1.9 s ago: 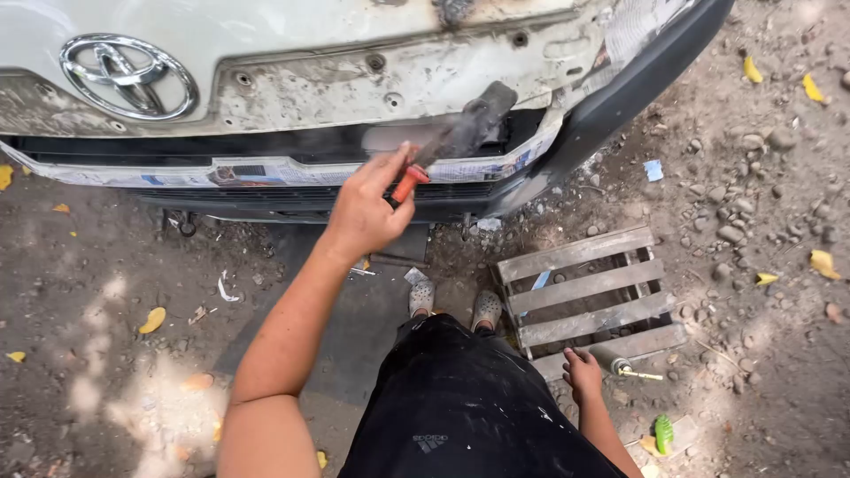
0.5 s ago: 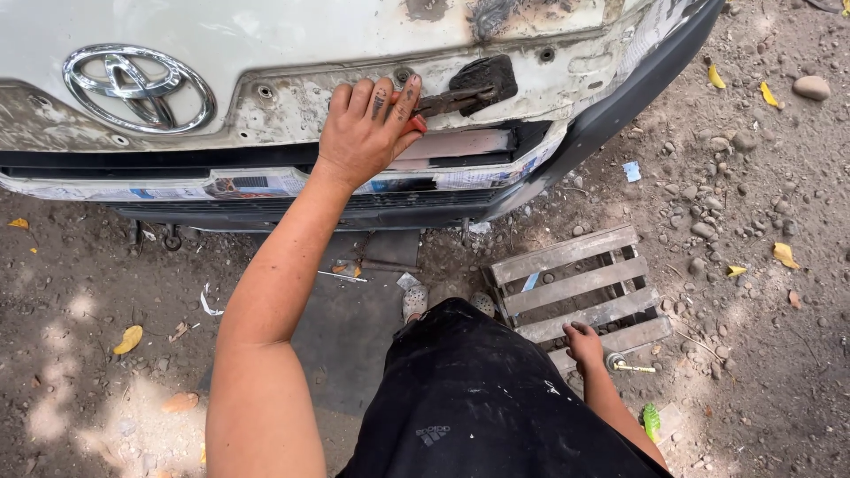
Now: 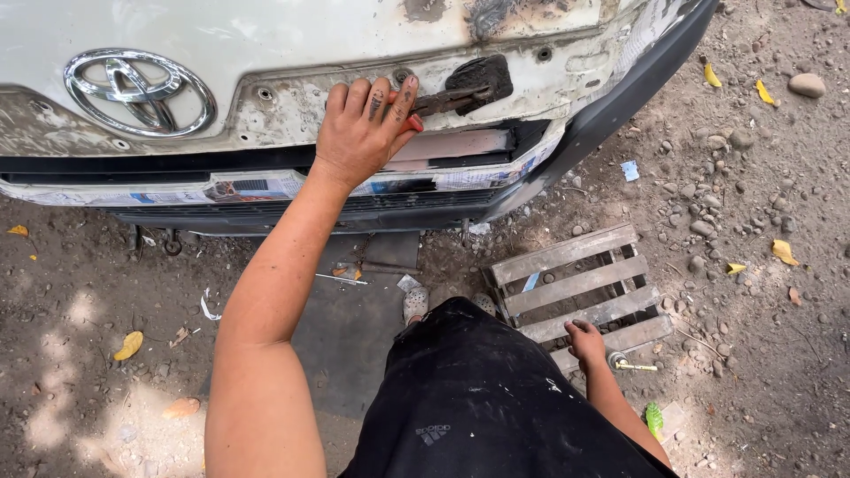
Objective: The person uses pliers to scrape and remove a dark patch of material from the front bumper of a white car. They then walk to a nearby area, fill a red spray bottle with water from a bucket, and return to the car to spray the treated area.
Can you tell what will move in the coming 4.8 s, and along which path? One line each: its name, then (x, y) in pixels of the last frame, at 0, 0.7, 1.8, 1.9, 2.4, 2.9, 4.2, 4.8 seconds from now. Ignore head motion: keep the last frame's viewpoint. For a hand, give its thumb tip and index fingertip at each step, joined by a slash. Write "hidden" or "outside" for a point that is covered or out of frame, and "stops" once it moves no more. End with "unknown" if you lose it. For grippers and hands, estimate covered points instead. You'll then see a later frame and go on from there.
left hand: (411, 131)/(411, 76) (410, 115)/(410, 67) stops

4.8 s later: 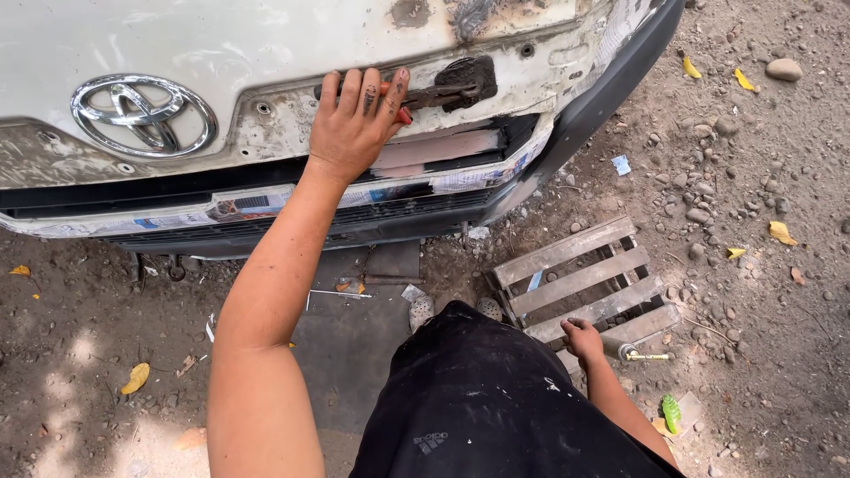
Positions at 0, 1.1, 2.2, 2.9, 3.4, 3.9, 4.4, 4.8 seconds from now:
red-and-black-handled long-nose pliers: (405, 101) (402, 102) (398, 103) (398, 102) (395, 109) (390, 117) (498, 204) (487, 179)
left hand: (405, 121)/(399, 72) (403, 122)/(397, 74) (400, 122)/(381, 99) (400, 125)/(373, 117) (401, 127)/(371, 126) (403, 130)/(372, 128) (489, 210)/(504, 223) (478, 182)/(495, 211)
right hand: (562, 320)/(565, 320) (559, 320)/(563, 319) (562, 321)/(567, 320) (561, 319)/(565, 318) (561, 319)/(564, 318) (562, 318)/(565, 318) (493, 277)/(499, 249) (486, 252)/(494, 231)

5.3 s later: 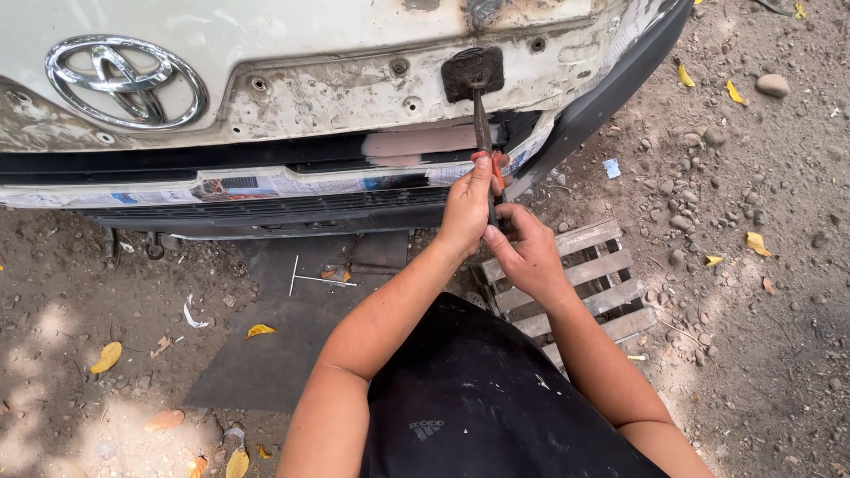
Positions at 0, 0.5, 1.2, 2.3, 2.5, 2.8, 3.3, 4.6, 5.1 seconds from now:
red-and-black-handled long-nose pliers: (487, 158) (491, 153) (508, 150) (503, 153) (504, 154) (511, 156) (499, 161) stops
left hand: (479, 160)/(497, 188) (489, 155)/(506, 181) (467, 184)/(482, 188) (480, 260)/(474, 253) (492, 217)/(478, 219) (505, 256)/(501, 256) (513, 235)/(493, 196) (488, 209)/(486, 193) (461, 118)/(448, 114)
right hand: (486, 229)/(494, 213) (497, 225)/(500, 211) (519, 195)/(515, 187) (520, 196)/(513, 184) (523, 193)/(514, 183) (530, 192)/(523, 182) (510, 202)/(508, 193) (513, 203)/(509, 197) (505, 200)/(503, 194)

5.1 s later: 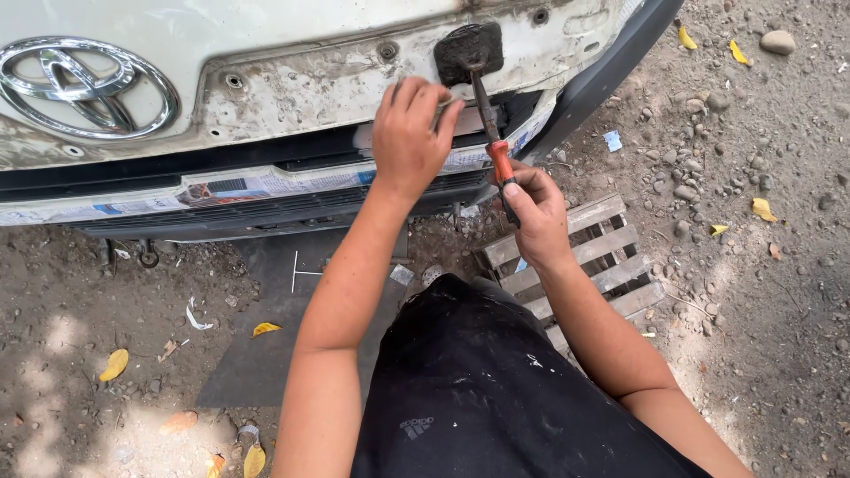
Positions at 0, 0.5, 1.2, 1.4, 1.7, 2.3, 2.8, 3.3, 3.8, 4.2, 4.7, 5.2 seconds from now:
red-and-black-handled long-nose pliers: (498, 149) (499, 146) (540, 135) (545, 118) (557, 99) (580, 76) (566, 111) (546, 96) (558, 90) (546, 102) (552, 106) (546, 90)
left hand: (458, 104)/(444, 99) (480, 76)/(448, 70) (422, 133)/(412, 140) (420, 162)/(410, 169) (429, 169)/(418, 173) (474, 73)/(450, 69) (411, 129)/(411, 121) (403, 208)/(398, 206) (394, 246)/(389, 244) (396, 250)/(391, 249) (396, 252)/(391, 251) (398, 264)/(393, 263)
right hand: (509, 188)/(507, 181) (513, 174)/(506, 171) (545, 160)/(561, 149) (554, 146)/(571, 132) (572, 126)/(589, 111) (607, 96)/(626, 83) (585, 131)/(595, 119) (562, 118)/(576, 102) (578, 109)/(592, 97) (562, 125)/(577, 112) (568, 130)/(587, 117) (563, 112)/(583, 105)

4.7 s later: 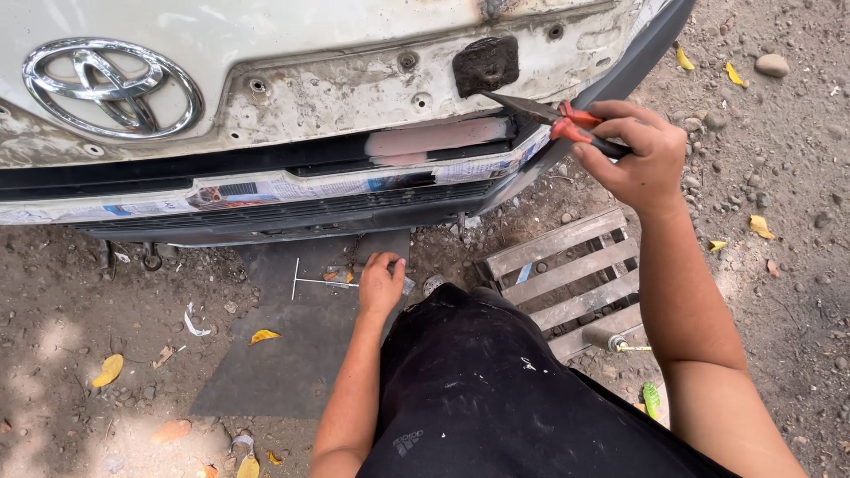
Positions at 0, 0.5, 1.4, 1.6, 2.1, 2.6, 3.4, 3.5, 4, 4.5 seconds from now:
left hand: (402, 260)/(397, 259) (403, 273)/(399, 272) (405, 298)/(399, 294) (407, 299)/(401, 297) (399, 304)/(393, 305) (389, 317)/(384, 321) stops
right hand: (578, 143)/(597, 131) (575, 126)/(595, 119) (575, 142)/(598, 134) (571, 138)/(595, 131) stops

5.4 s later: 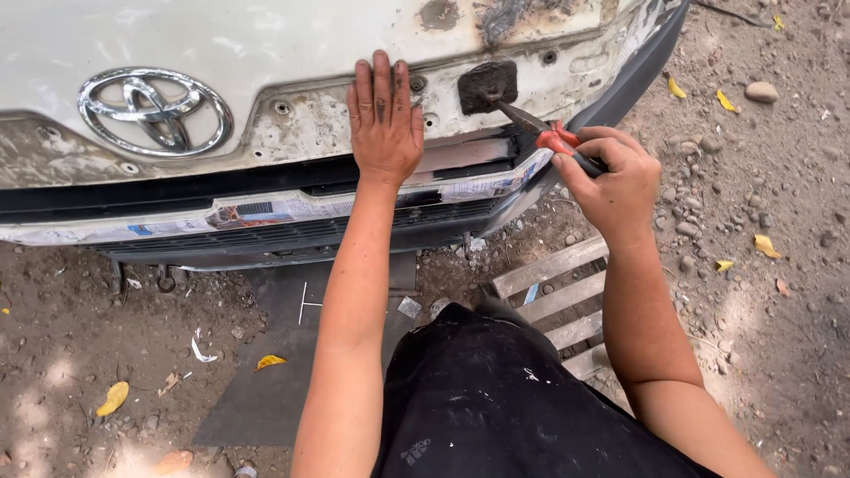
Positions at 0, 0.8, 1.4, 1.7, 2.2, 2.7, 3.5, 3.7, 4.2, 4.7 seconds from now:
right hand: (560, 155)/(579, 149) (554, 168)/(569, 160) (551, 167)/(572, 160) (553, 169)/(569, 164) (552, 171)/(568, 166) (562, 162)/(576, 156) (570, 166)/(578, 163) stops

